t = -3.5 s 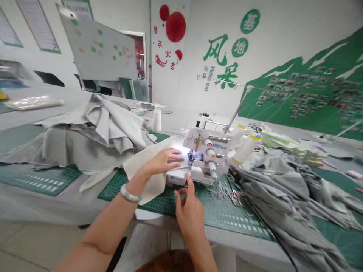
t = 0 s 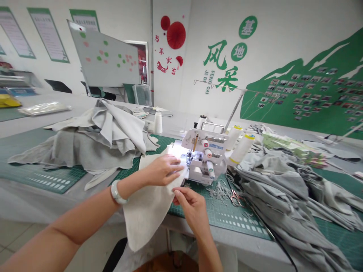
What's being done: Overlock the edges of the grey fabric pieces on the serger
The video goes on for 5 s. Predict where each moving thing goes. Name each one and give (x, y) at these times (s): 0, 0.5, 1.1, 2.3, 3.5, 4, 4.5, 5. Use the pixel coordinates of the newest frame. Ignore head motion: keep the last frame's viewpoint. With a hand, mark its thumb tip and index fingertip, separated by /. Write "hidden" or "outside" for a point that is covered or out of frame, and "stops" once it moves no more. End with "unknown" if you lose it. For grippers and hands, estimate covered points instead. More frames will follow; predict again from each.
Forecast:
pale grey fabric piece: (150, 200) (154, 207) (157, 210) (161, 210) (161, 204) (161, 205) (161, 207) (159, 210)
left hand: (179, 174)/(185, 169) (184, 177)/(186, 167) (184, 175)/(185, 167) (183, 178)/(184, 162) (198, 128)/(197, 133) (198, 132)/(195, 134) unknown
right hand: (175, 191)/(171, 192) (183, 195)/(180, 196) (169, 212)/(167, 209) (187, 177)/(182, 172) (184, 176)/(181, 170) (184, 176)/(183, 170) (184, 177)/(183, 170) (183, 184)/(184, 169)

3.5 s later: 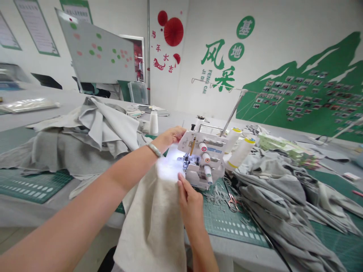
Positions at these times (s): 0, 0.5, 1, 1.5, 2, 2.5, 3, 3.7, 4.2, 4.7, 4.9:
right hand: (180, 183)/(177, 175) (180, 183)/(179, 175) (180, 184)/(179, 175) (179, 191)/(180, 175) (180, 197)/(181, 181) (180, 197)/(181, 181) (180, 197)/(181, 181) (180, 198)/(182, 181) (178, 199)/(178, 181) (178, 196)/(179, 180) (178, 196)/(178, 180)

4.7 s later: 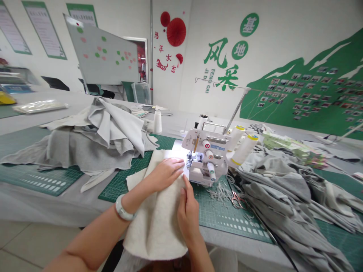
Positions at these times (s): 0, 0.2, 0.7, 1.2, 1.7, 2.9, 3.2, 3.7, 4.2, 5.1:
pale grey fabric piece: (158, 206) (158, 204) (159, 201) (161, 197) (161, 192) (163, 181) (162, 179) (161, 174) (162, 171) (161, 169)
left hand: (183, 171)/(187, 165) (183, 174)/(187, 171) (182, 174)/(187, 169) (182, 174)/(187, 172) (181, 178)/(186, 175) (180, 179)/(186, 171) (175, 176)/(184, 173) (173, 175)/(184, 174) (181, 173)/(185, 171) (178, 173)/(184, 169)
right hand: (183, 191)/(183, 176) (183, 191)/(182, 175) (183, 191)/(182, 176) (183, 190)/(182, 174) (183, 188)/(182, 172) (185, 189)/(184, 174) (184, 189)/(183, 174) (179, 188)/(179, 174) (175, 188)/(176, 177) (171, 189)/(177, 174)

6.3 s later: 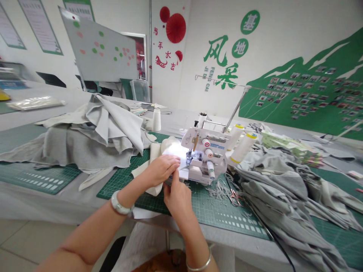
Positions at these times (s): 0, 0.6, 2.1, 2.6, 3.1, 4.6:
pale grey fabric piece: (160, 165) (160, 166) (154, 211) (158, 203) (157, 203) (154, 209)
left hand: (179, 165)/(183, 165) (178, 167)/(180, 170) (170, 174)/(165, 181) unknown
right hand: (169, 185)/(175, 169) (172, 183)/(170, 173) (182, 177)/(184, 179) (183, 177)/(179, 173) (182, 177)/(179, 173) (182, 191)/(182, 181)

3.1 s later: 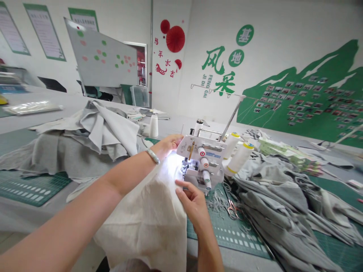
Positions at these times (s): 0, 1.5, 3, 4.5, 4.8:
pale grey fabric piece: (149, 218) (144, 225) (146, 225) (138, 224) (138, 222)
left hand: (192, 138)/(191, 140) (177, 186)/(183, 177) (191, 140)/(189, 143) (178, 178)/(182, 177) (176, 179)/(183, 174)
right hand: (175, 188)/(173, 183) (175, 204)/(176, 192) (178, 191)/(176, 183) (176, 201)/(177, 185) (176, 201)/(176, 185)

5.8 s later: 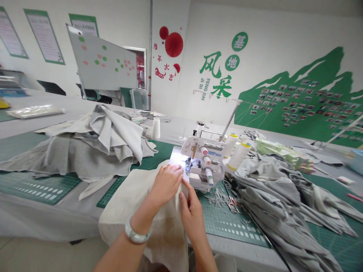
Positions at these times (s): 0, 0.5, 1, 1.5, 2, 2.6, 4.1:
pale grey fabric piece: (147, 212) (148, 209) (148, 207) (148, 207) (149, 207) (149, 204) (148, 194)
right hand: (182, 193)/(182, 178) (179, 190)/(178, 177) (176, 189)/(175, 175) (179, 191)/(178, 176) (177, 195)/(177, 177) (176, 194)/(175, 177) (176, 192)/(174, 178)

